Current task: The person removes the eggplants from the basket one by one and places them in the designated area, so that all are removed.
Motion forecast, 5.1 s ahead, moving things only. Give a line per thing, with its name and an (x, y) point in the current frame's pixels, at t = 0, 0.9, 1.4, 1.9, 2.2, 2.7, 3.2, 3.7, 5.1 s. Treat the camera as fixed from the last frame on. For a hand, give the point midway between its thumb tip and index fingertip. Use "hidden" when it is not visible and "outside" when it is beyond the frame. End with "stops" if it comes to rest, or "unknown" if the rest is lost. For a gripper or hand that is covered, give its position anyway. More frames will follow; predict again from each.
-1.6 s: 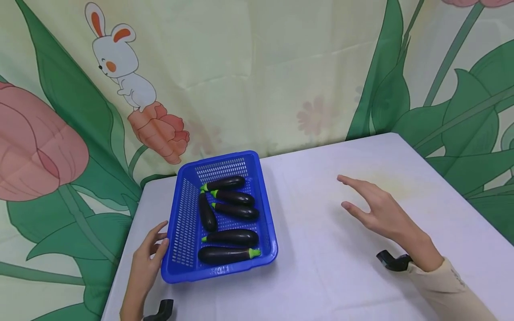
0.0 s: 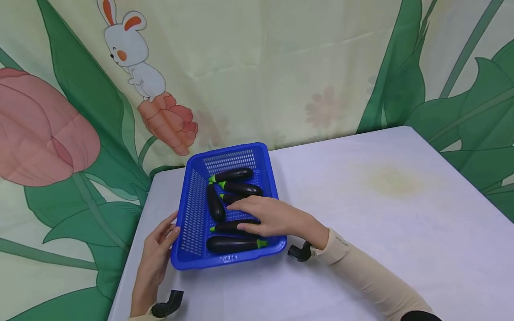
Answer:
dark purple eggplant: (231, 227) (231, 227) (236, 225) (236, 227) (236, 227) (233, 227) (236, 216) (254, 194) (286, 168)
right hand: (235, 220) (235, 229) (241, 233) (243, 231) (242, 232) (237, 231) (240, 217) (259, 195) (292, 170)

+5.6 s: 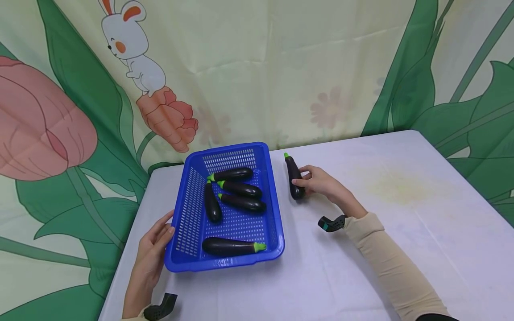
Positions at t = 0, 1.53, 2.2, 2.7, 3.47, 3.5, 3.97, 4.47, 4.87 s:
dark purple eggplant: (295, 177) (290, 185) (283, 184) (284, 184) (295, 182) (296, 182) (299, 183) stops

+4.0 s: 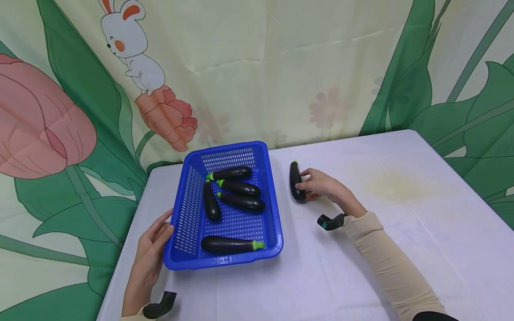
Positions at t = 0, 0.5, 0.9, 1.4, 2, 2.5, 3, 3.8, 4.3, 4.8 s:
right hand: (302, 181) (302, 180) (305, 175) (291, 166) (260, 182) (243, 203) (246, 206) (250, 209) (247, 203) (242, 196)

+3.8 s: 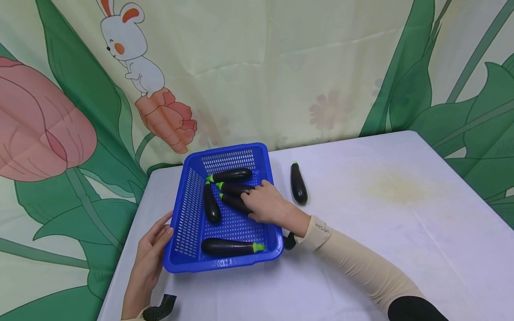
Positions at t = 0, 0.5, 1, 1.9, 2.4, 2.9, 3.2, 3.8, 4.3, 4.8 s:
dark purple eggplant: (239, 205) (236, 203) (236, 199) (248, 177) (276, 168) (297, 162) (304, 164) (316, 171) (314, 176) (312, 178)
right hand: (250, 210) (247, 204) (242, 198) (259, 182) (285, 174) (306, 171) (314, 172) (326, 179) (324, 182) (319, 182)

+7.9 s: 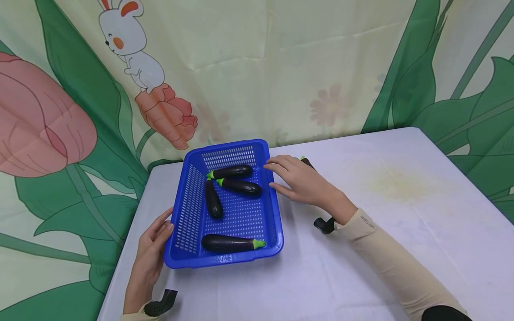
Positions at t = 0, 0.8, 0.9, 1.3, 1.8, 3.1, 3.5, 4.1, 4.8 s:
dark purple eggplant: (241, 187) (241, 187) (241, 187) (240, 186) (238, 187) (237, 186) (238, 184) (239, 174) (260, 163)
right hand: (270, 177) (250, 189) (249, 189) (248, 189) (250, 191) (246, 186) (245, 184) (247, 176) (269, 168)

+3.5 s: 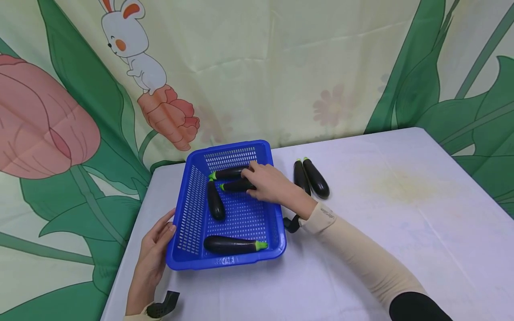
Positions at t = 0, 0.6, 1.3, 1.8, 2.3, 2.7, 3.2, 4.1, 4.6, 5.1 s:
dark purple eggplant: (240, 185) (241, 175) (262, 164) (285, 163) (306, 159) (322, 158) (334, 165) (329, 174) stops
right hand: (246, 185) (249, 178) (271, 170) (294, 168) (316, 165) (334, 165) (343, 171) (340, 177) stops

